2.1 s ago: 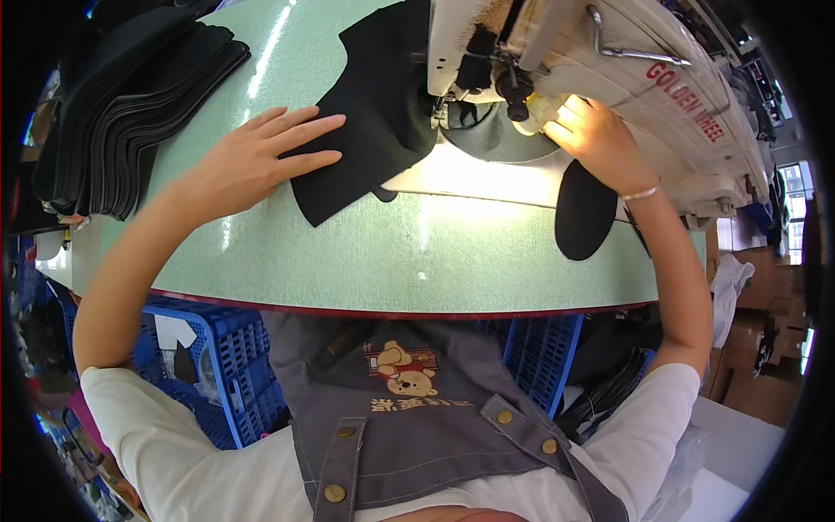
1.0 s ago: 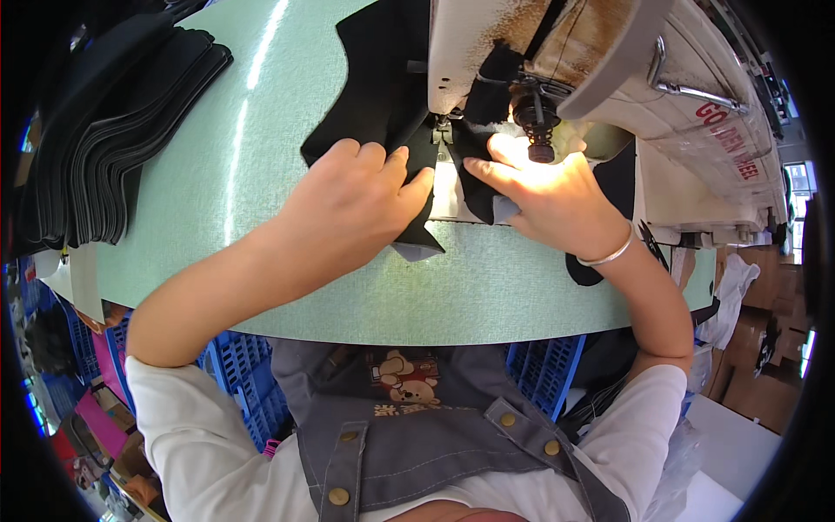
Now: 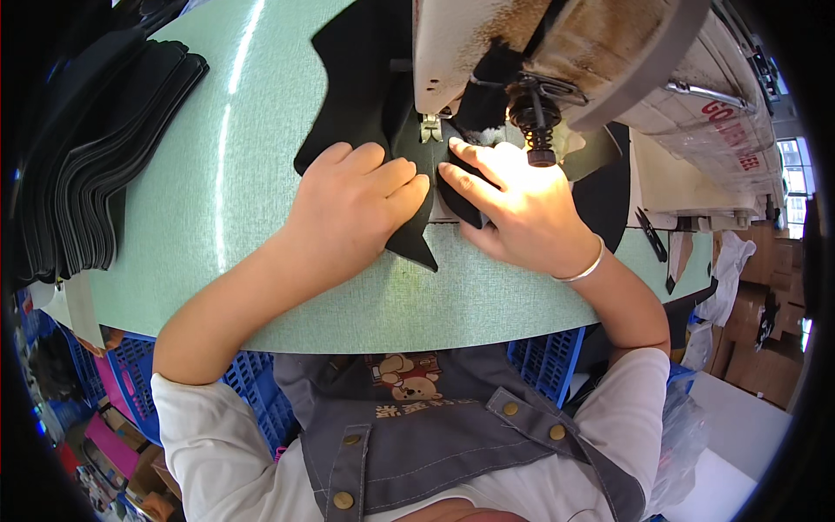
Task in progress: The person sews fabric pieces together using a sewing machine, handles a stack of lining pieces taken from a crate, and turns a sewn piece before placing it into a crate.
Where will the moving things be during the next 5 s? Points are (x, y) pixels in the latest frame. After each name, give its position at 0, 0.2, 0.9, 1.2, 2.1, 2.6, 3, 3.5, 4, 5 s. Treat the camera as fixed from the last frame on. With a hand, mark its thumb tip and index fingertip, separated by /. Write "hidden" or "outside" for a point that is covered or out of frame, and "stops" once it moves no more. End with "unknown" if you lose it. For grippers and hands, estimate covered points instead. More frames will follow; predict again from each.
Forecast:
large black fabric panel: (365, 111) (363, 100) (369, 99) (371, 97) (372, 91) (369, 96) (370, 91) (378, 88) (379, 90) (377, 74)
small curved black fabric piece: (470, 176) (469, 164) (490, 144) (495, 145) (498, 140) (484, 141) (476, 132) (470, 141) (464, 134) (468, 132)
left hand: (390, 214)/(415, 180) (387, 203)/(417, 170) (392, 204)/(420, 177) (383, 211)/(416, 179) (386, 197)/(415, 164) (379, 191)/(415, 178) (394, 180)/(418, 164) (401, 186)/(411, 168) (407, 180)/(411, 166) (397, 144)/(411, 133)
right hand: (471, 218)/(449, 170) (466, 205)/(445, 157) (470, 192)/(451, 170) (469, 205)/(458, 177) (457, 201)/(445, 166) (489, 199)/(473, 179) (476, 188)/(456, 161) (508, 169)/(476, 145) (502, 178)/(469, 159) (457, 190)/(436, 160)

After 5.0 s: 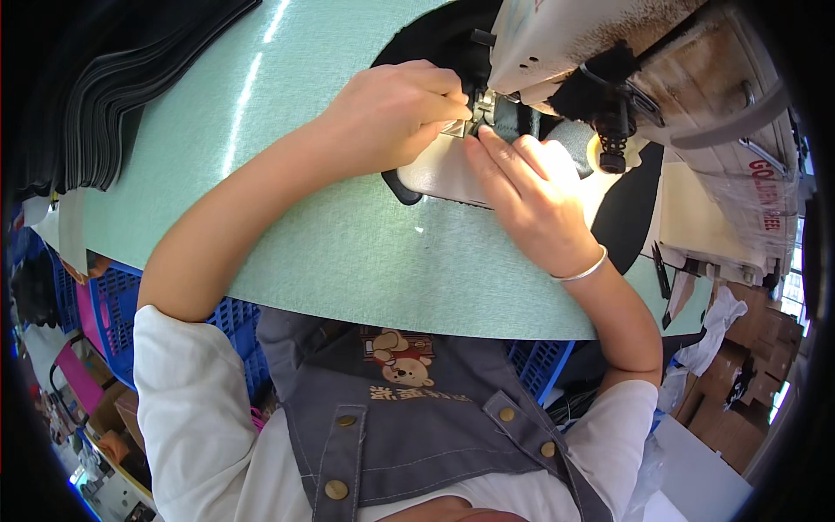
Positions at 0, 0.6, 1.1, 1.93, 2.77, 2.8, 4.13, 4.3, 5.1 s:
large black fabric panel: (441, 46) (449, 28) (438, 51) (448, 49) (465, 71) (467, 71) (465, 49) (465, 47) (469, 31)
small curved black fabric piece: (519, 124) (513, 120) (505, 124) (506, 122) (508, 139) (509, 139) (500, 115) (505, 106) hidden
left hand: (444, 119)/(460, 112) (415, 87)/(441, 77) (405, 161)/(414, 159) (414, 152)/(432, 137) (428, 177)/(454, 164) (430, 177)/(457, 164) (423, 146)/(461, 130) (428, 137)/(458, 119) (308, 98)/(336, 76)
right hand: (494, 178)/(482, 143) (503, 173)/(489, 141) (531, 167)/(517, 142) (528, 166)/(516, 139) (516, 189)/(505, 162) (515, 187)/(504, 162) (518, 180)/(499, 143) (521, 177)/(503, 135) (575, 185)/(575, 164)

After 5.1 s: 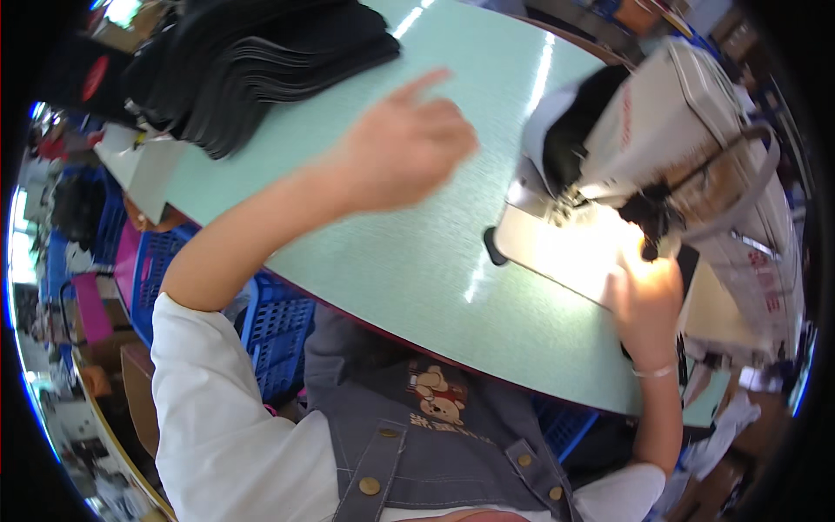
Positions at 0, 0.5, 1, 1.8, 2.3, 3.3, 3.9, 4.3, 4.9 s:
large black fabric panel: hidden outside (183, 55) (437, 316) (444, 326) (442, 306) (445, 305) stops
small curved black fabric piece: (681, 281) (661, 322) (650, 304) (647, 270) (646, 278) stops
left hand: (441, 153)/(468, 144) outside (154, 7)/(158, 7) (493, 317)/(542, 248) (505, 342)/(546, 247) (522, 297)/(555, 211) (525, 292)/(559, 215) (524, 291)/(555, 217) (522, 293)/(555, 221)
right hand: (623, 274)/(626, 256) (658, 303)/(678, 270) (632, 301)/(631, 268) (591, 261)/(580, 228) (578, 276)/(577, 243) (583, 259)/(573, 222) stops

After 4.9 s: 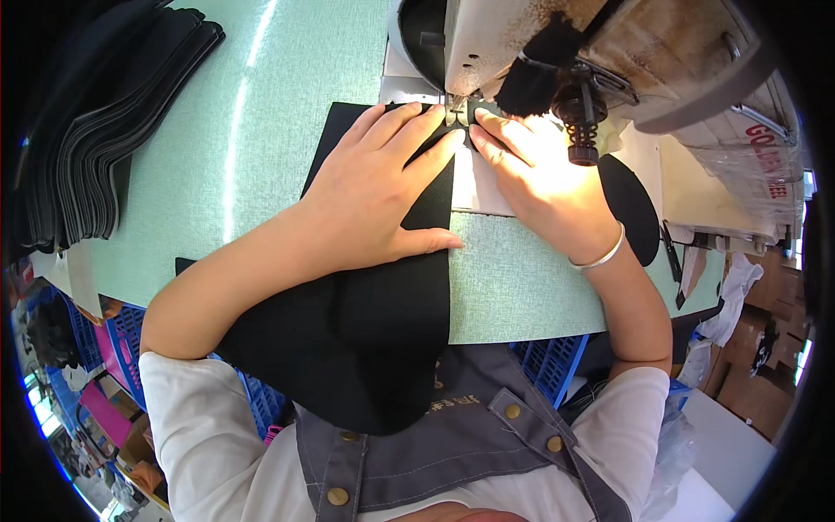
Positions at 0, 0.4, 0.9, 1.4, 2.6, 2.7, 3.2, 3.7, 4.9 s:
large black fabric panel: (359, 284) (353, 278) (349, 276) (350, 268) (352, 248) (352, 243) (344, 218) (332, 191) (330, 136)
small curved black fabric piece: (587, 180) (589, 170) (579, 174) (572, 176) (509, 251) (505, 249) (495, 239) (488, 221) (495, 180)
left hand: (443, 239)/(451, 142) (414, 227)/(450, 150) (414, 232)/(448, 155) (416, 217)/(450, 141) (426, 220)/(445, 150) (428, 228)/(444, 148) (426, 235)/(444, 151) (423, 245)/(451, 158) (384, 242)/(450, 157)
right hand: (513, 167)/(485, 138) (521, 150)/(487, 131) (525, 162)/(484, 138) (517, 159)/(481, 126) (497, 182)/(482, 141) (493, 179)/(481, 138) (486, 189)/(481, 142) (477, 192)/(481, 140) (485, 197)/(483, 139)

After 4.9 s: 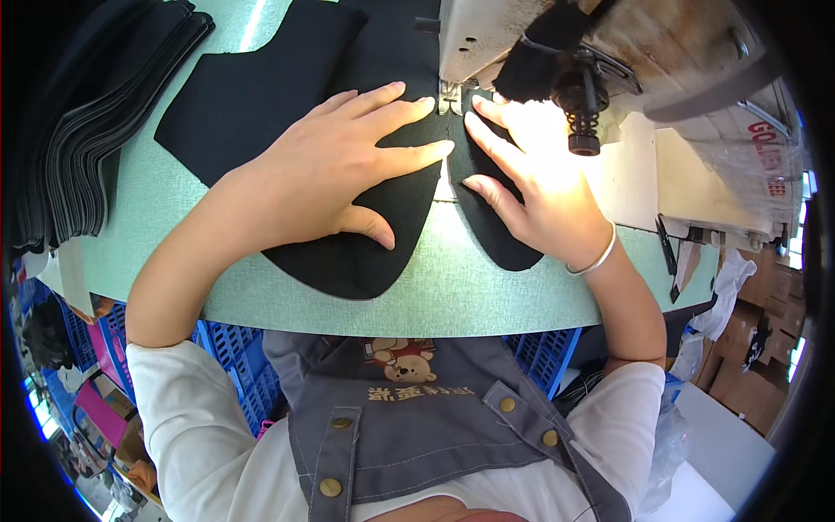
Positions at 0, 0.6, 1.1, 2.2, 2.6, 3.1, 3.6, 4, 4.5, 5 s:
large black fabric panel: (320, 124) (324, 105) (328, 100) (334, 47) (340, 41) (335, 39) (330, 30) (324, 51) (324, 55) (316, 74)
small curved black fabric piece: (489, 170) (491, 154) (495, 149) (490, 122) (485, 110) (482, 105) (479, 111) (479, 120) (477, 113) (480, 108)
left hand: (375, 233)/(443, 146) (356, 290)/(388, 257) (378, 258)/(388, 251) (387, 158)/(417, 153) (406, 150)/(440, 133) (416, 143)/(441, 123) (397, 119)/(415, 106) (393, 152)/(418, 143) (400, 150)/(430, 138) (408, 162)/(429, 145)
right hand: (479, 187)/(477, 127) (499, 183)/(482, 143) (502, 171)/(480, 128) (504, 154)/(485, 118) (501, 149)/(478, 116) (509, 158)/(469, 129) (518, 137)/(518, 120) (533, 138)/(498, 122) (524, 151)/(493, 128) (503, 160)/(478, 127)

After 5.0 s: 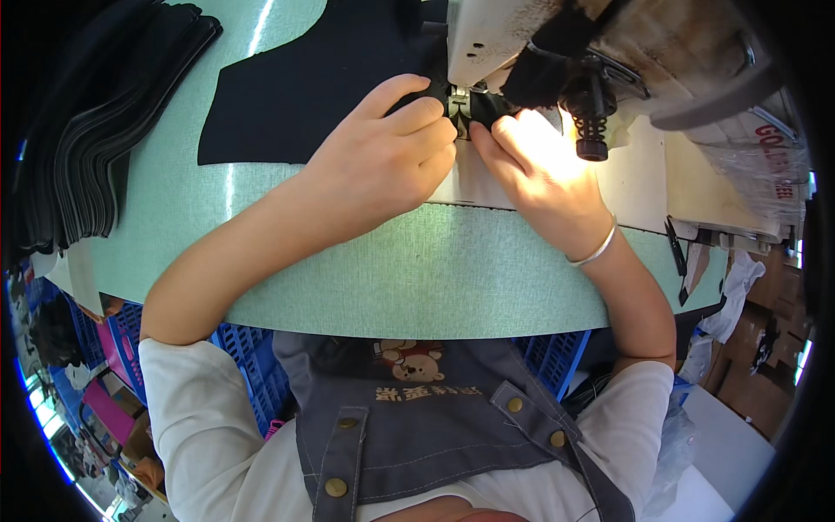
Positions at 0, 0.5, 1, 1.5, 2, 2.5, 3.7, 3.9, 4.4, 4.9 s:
large black fabric panel: (326, 78) (336, 81) (339, 101) (350, 102) (365, 73) (364, 93) (384, 92) (391, 79) (380, 70) (367, 96)
small curved black fabric piece: (489, 111) (488, 129) (487, 127) (487, 121) (503, 121) (515, 135) (506, 146) (509, 135) (495, 109) (509, 124)
left hand: (418, 166)/(439, 149) (400, 180)/(425, 161) (414, 188)/(414, 185) (430, 186)/(447, 162) (317, 156)/(350, 123) (311, 216)/(326, 210) (412, 183)/(434, 166) (418, 169)/(445, 156) (398, 167)/(438, 149) (472, 242)/(515, 180)
right hand: (512, 164)/(487, 131) (523, 175)/(493, 152) (504, 184)/(488, 161) (498, 174)/(488, 153) (548, 167)/(532, 150) (560, 159)/(541, 151) (522, 173)/(489, 153) (517, 171)/(487, 150) (487, 157)/(474, 134) (627, 233)/(634, 213)

